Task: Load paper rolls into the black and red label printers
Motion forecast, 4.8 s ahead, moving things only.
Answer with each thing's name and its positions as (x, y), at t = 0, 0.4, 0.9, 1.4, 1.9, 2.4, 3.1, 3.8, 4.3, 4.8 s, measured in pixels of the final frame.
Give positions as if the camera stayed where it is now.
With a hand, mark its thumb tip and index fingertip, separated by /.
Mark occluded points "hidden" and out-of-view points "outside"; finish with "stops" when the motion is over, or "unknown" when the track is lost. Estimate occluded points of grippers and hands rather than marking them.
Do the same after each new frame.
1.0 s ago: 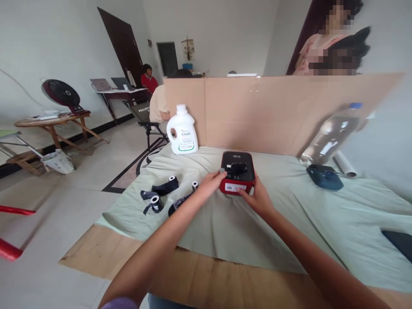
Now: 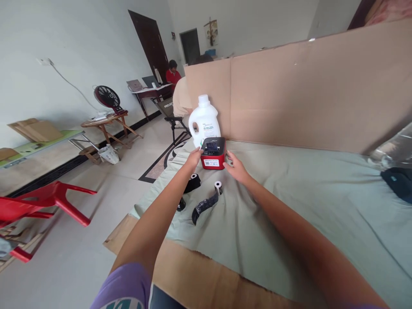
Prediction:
small black label printer: (398, 183) (398, 183) (406, 183) (321, 182) (295, 188) (293, 192) (292, 192) (293, 192) (291, 190) (290, 190)
left hand: (203, 150)/(204, 149) (304, 235)/(308, 225) (361, 308)/(361, 271) (357, 305)/(359, 272) (352, 304)/(350, 273) (346, 285)/(346, 273) (279, 175)/(276, 169) (283, 188)/(286, 180) (285, 188)/(284, 180) (288, 189)/(281, 183)

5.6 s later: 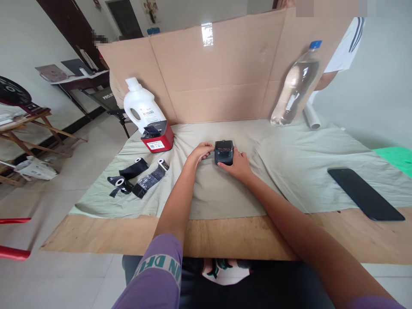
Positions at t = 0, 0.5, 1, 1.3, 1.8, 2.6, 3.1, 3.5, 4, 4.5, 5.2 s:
left hand: (216, 150)/(211, 148) (216, 150)/(211, 149) (217, 151)/(211, 149) (216, 151)/(211, 149) (213, 152)/(215, 148) (212, 157)/(217, 154) (211, 155)/(216, 150) (212, 154)/(216, 145) (211, 154)/(215, 145) unknown

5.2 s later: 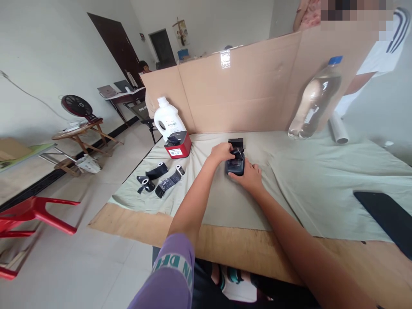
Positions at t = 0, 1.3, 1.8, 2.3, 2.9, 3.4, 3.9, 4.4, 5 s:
black paper roll with white core: (173, 179) (216, 165) (223, 165) (219, 168) (225, 160) (232, 162) (232, 165) (233, 167) (233, 170)
thin black paper roll: (235, 154) (193, 170) stops
left hand: (231, 158)/(230, 154) (217, 168)/(215, 158) (220, 176)/(219, 165) (219, 174)/(217, 164) (222, 177)/(226, 172) (227, 181)/(235, 172) (230, 183)/(236, 180) (234, 181)/(235, 181) (231, 188)/(235, 185)
right hand: (230, 173)/(243, 160) (224, 165)/(225, 157) (220, 158)/(217, 160) (214, 159)/(216, 168) (232, 155)/(228, 151) (240, 154)/(233, 151) (241, 151)/(240, 148) (240, 145)/(241, 142) (237, 152)/(236, 150)

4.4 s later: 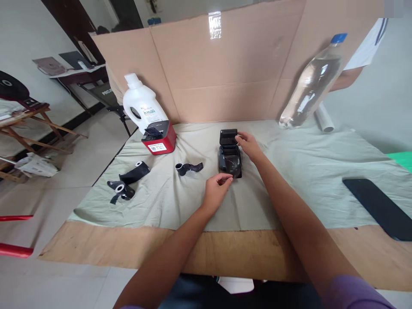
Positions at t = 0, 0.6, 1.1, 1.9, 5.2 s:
small black label printer: (230, 157) (229, 160) (229, 161) (230, 161) (296, 139)
left hand: (233, 179)/(233, 178) (229, 186)/(233, 182) (229, 185)/(233, 182) (230, 184)/(234, 181) (146, 136)/(150, 136)
right hand: (235, 137)/(235, 133) (234, 145)/(232, 142) (230, 152)/(229, 144) (230, 152)/(229, 144) (166, 146)/(168, 130)

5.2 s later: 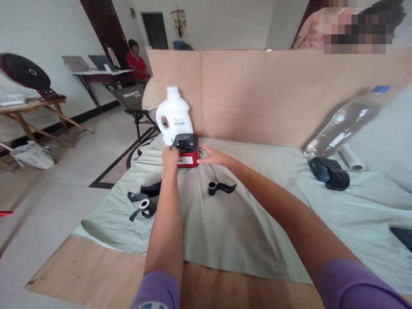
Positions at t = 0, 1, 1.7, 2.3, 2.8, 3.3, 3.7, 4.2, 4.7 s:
red and black label printer: (186, 150) (278, 175) (277, 182) (278, 182) (278, 182) (277, 182) (278, 183) (278, 183) (279, 187)
left hand: (175, 147)/(178, 147) (264, 178)/(255, 163) (258, 188)/(251, 174) (260, 189)/(257, 180) (258, 188)/(256, 180) (252, 182)/(254, 182) (255, 184)/(257, 182) stops
right hand: (197, 162)/(197, 144) (274, 190)/(288, 160) (271, 195)/(285, 171) (273, 195)/(281, 174) (273, 196)/(281, 175) (272, 195)/(281, 174) (273, 195)/(283, 172) (272, 195)/(284, 172) (290, 188)/(283, 170)

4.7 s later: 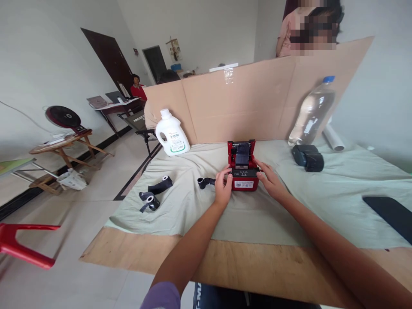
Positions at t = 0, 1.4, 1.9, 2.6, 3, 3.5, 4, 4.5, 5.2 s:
red and black label printer: (243, 172) (242, 172) (241, 162) (239, 166) (241, 165) (245, 172) stops
thin black paper roll: (203, 182) (203, 182) (203, 182) (203, 182) (204, 176) (239, 160) (239, 168) (247, 169) hidden
black paper roll with white end: (242, 156) (240, 162) (185, 175) (176, 183) stops
left hand: (230, 174)/(232, 170) (230, 175)/(232, 169) (230, 175)/(232, 170) (229, 175)/(232, 168) (231, 177)/(234, 177) (231, 176)/(232, 170) (239, 179)/(242, 173) (243, 171)/(246, 169) (243, 167)/(243, 171)
right hand: (257, 172)/(254, 159) (241, 169)/(239, 167) (182, 163)/(184, 159) (181, 173)/(188, 171) (203, 178)/(201, 175) (244, 154)/(243, 158) (244, 160)/(242, 165) (251, 151)/(250, 156) (255, 162)/(253, 153)

